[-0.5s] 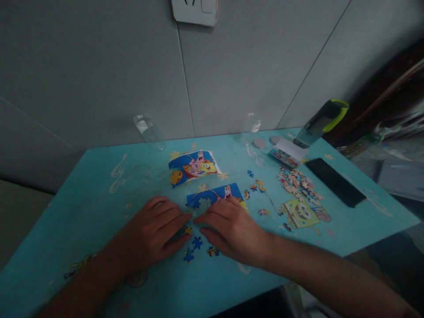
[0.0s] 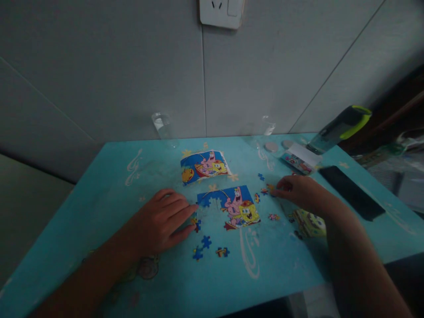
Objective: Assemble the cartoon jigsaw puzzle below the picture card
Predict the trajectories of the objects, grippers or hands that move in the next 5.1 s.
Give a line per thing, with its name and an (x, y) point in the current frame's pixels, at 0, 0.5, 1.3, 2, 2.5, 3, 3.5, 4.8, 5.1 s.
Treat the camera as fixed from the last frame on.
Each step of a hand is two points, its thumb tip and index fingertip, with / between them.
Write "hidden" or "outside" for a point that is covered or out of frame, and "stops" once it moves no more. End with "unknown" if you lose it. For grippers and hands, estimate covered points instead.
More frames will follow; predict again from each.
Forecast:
yellow puzzle piece with blue edge: (193, 221) (182, 197) (178, 197) (176, 199) (169, 191) stops
yellow puzzle piece: (271, 188) (268, 187) hidden hidden hidden hidden hidden (204, 220) (202, 221)
left hand: (191, 222)/(198, 209) (180, 205)/(185, 193) (178, 202)/(183, 192) (173, 198)/(178, 191) (219, 262)/(224, 236) (206, 242)/(207, 234) (189, 228)/(198, 223) (204, 224)/(205, 218) (200, 221)/(207, 218)
right hand: (272, 190)/(278, 191) (273, 195)/(277, 195) (267, 187)/(271, 187) (270, 187)/(274, 185) (271, 186)/(275, 186) (271, 186)/(277, 189) (270, 186)/(275, 188) (210, 220)/(207, 218) (218, 216)/(212, 209)

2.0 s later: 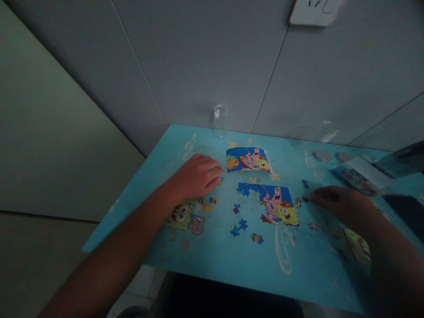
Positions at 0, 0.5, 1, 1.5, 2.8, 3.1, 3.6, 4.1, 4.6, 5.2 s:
yellow puzzle piece with blue edge: (221, 181) (216, 173) stops
yellow puzzle piece: hidden hidden hidden hidden (247, 205) (244, 205) (242, 210) (242, 213) stops
yellow and dark blue puzzle piece: hidden hidden hidden hidden hidden (260, 201) (258, 204) (251, 213) (249, 214) (249, 216)
left hand: (220, 179)/(224, 175) (252, 245)/(260, 226) (240, 225)/(242, 219) (228, 209)/(235, 207) (248, 208)/(249, 203) (242, 205)/(249, 205) (241, 208)/(247, 209) (241, 209)/(242, 209) (241, 214)/(240, 214) (241, 219)/(238, 213)
right hand: (312, 197)/(316, 198) (313, 197)/(317, 199) (314, 196)/(319, 201) (313, 196)/(319, 200) (254, 206)/(249, 204) (261, 205)/(254, 198) (261, 205)/(257, 205) (255, 211)/(249, 211) stops

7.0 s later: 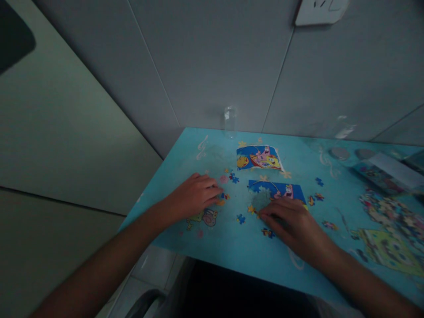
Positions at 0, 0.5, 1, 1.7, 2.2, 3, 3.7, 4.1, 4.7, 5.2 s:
yellow puzzle piece with blue edge: (227, 171) (227, 171) (227, 171) hidden hidden (241, 179) (242, 186) (243, 190) (245, 197) hidden
blue, yellow and red puzzle piece: (225, 196) (226, 198) (235, 199) (242, 206) (242, 206) (242, 206) hidden hidden hidden hidden
left hand: (219, 202)/(222, 195) (223, 204)/(228, 201) (229, 206)/(237, 207) (227, 172)/(229, 173) (226, 175)/(225, 177) (238, 178)/(237, 178) (238, 186)/(239, 186) (241, 193)/(240, 195) (244, 192)/(246, 195) (248, 202)/(252, 192)
right hand: (265, 216)/(261, 218) (266, 216)/(261, 217) (265, 217)/(261, 219) (264, 215)/(259, 216) (263, 212)/(259, 214) (256, 213)/(246, 204) (259, 218)/(249, 214) (259, 219)/(251, 215) (258, 222)/(247, 214) (262, 214)/(250, 205)

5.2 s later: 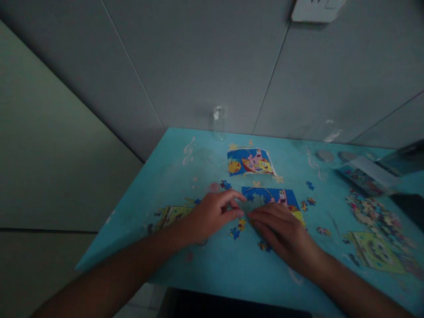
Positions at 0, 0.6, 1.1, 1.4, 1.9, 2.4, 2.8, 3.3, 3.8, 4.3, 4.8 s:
yellow puzzle piece with blue edge: hidden hidden (258, 208) (256, 210) (254, 211) (253, 213) stops
yellow puzzle piece: (242, 223) (242, 224) (253, 222) (256, 224) (254, 229) stops
yellow and dark blue puzzle piece: hidden (262, 230) (262, 230) (262, 230) (262, 230) (262, 230) (261, 231) (260, 232) (257, 222) stops
left hand: (243, 213)/(247, 202) (245, 216)/(248, 209) (243, 224)/(247, 220) (244, 233)/(255, 229) (244, 237)/(254, 235) (243, 223)/(255, 217) (243, 225)/(254, 218) (244, 226)/(254, 220) (244, 226)/(256, 219) (244, 228)/(255, 224) (244, 226)/(257, 219)
right hand: (258, 228)/(246, 219) (259, 223)/(247, 214) (268, 211)/(258, 204) (265, 212)/(256, 207) (263, 214)/(254, 209) (270, 221)/(266, 221) (265, 236)/(265, 231) (265, 236)/(263, 231) (262, 224)/(260, 220) (261, 225)/(259, 224) (261, 225)/(260, 224)

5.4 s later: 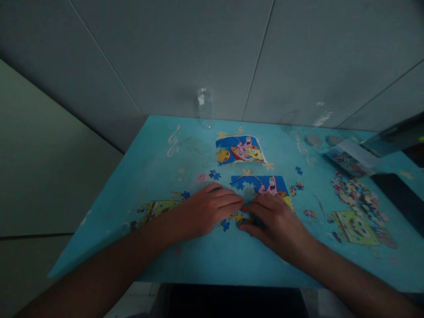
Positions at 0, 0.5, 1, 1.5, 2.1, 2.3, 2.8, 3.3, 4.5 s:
yellow puzzle piece: (238, 217) (243, 216) (243, 211) (244, 208) (243, 209) (243, 209) (243, 209) hidden (240, 219)
left hand: (233, 215)/(245, 207) (232, 214)/(245, 208) (233, 215)/(243, 211) (232, 213)/(244, 208) (232, 215)/(242, 212) (232, 215)/(243, 212) (230, 213)/(243, 208) (231, 210)/(245, 205) (222, 208)/(242, 210)
right hand: (245, 224)/(245, 215) (248, 215)/(243, 213) (245, 221)/(250, 213) (249, 212)/(246, 210) (248, 214)/(246, 213) (248, 214)/(246, 214) (246, 216)/(249, 211) (252, 211)/(251, 214) (300, 191)/(295, 188)

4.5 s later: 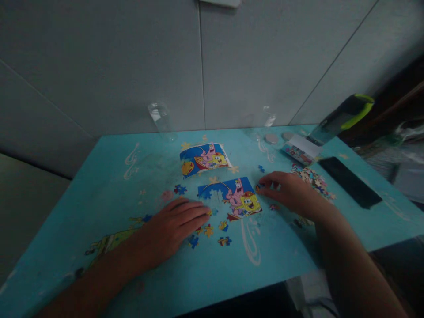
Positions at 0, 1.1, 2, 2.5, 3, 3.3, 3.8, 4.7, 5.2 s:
multicolored striped puzzle piece: (261, 186) (225, 199) (212, 219) (202, 214) (199, 210) (199, 210) (198, 208) (202, 217) (212, 213)
left hand: (191, 223)/(211, 219) (199, 229)/(213, 220) (208, 230)/(212, 221) (198, 223)/(197, 215) (195, 220)/(191, 211) (195, 217)/(192, 210) (193, 214)/(194, 207) (195, 219)/(206, 209) (199, 223)/(208, 209)
right hand: (263, 188)/(260, 185) (228, 203)/(223, 197) (211, 221)/(206, 207) (225, 205)/(218, 203) (223, 218)/(213, 214) (223, 221)/(211, 219) (225, 221)/(213, 218) (220, 219)/(209, 216) (215, 217)/(209, 207)

